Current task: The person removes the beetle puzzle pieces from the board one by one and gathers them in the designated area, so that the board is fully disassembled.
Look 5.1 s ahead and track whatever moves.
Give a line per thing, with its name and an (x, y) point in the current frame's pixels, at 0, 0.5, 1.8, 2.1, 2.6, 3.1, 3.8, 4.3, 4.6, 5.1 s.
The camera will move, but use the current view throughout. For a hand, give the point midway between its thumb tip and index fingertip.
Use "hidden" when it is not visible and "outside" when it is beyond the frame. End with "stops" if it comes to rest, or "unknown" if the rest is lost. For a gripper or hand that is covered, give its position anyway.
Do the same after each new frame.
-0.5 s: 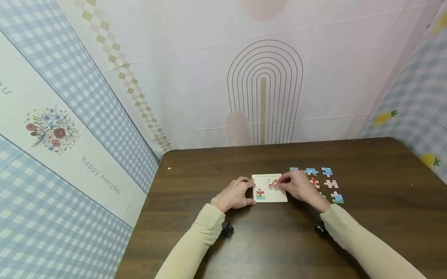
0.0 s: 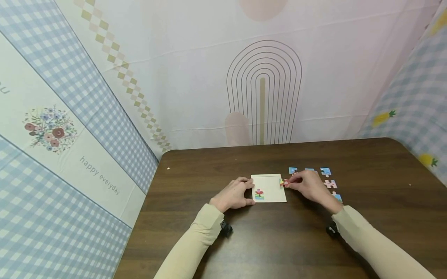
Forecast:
red and yellow-green edge puzzle piece: (284, 183) (293, 180) stops
right hand: (289, 185) (298, 182) (301, 186) (295, 185) (277, 187) (266, 194) (263, 196) stops

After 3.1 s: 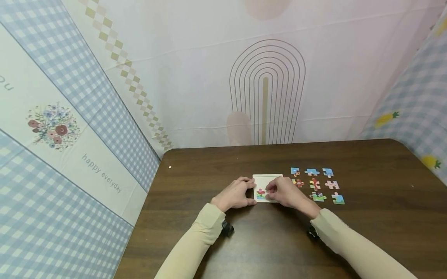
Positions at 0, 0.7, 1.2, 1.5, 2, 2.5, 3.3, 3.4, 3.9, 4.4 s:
red, green and blue corner puzzle piece: (261, 195) (261, 194) (261, 193) (260, 193) (260, 193) (265, 193) (277, 195) (279, 195) (292, 193) (299, 196)
right hand: (267, 194) (264, 196) (265, 196) (265, 195) (264, 196) (270, 195) (281, 197) (283, 197) (295, 196) (303, 200)

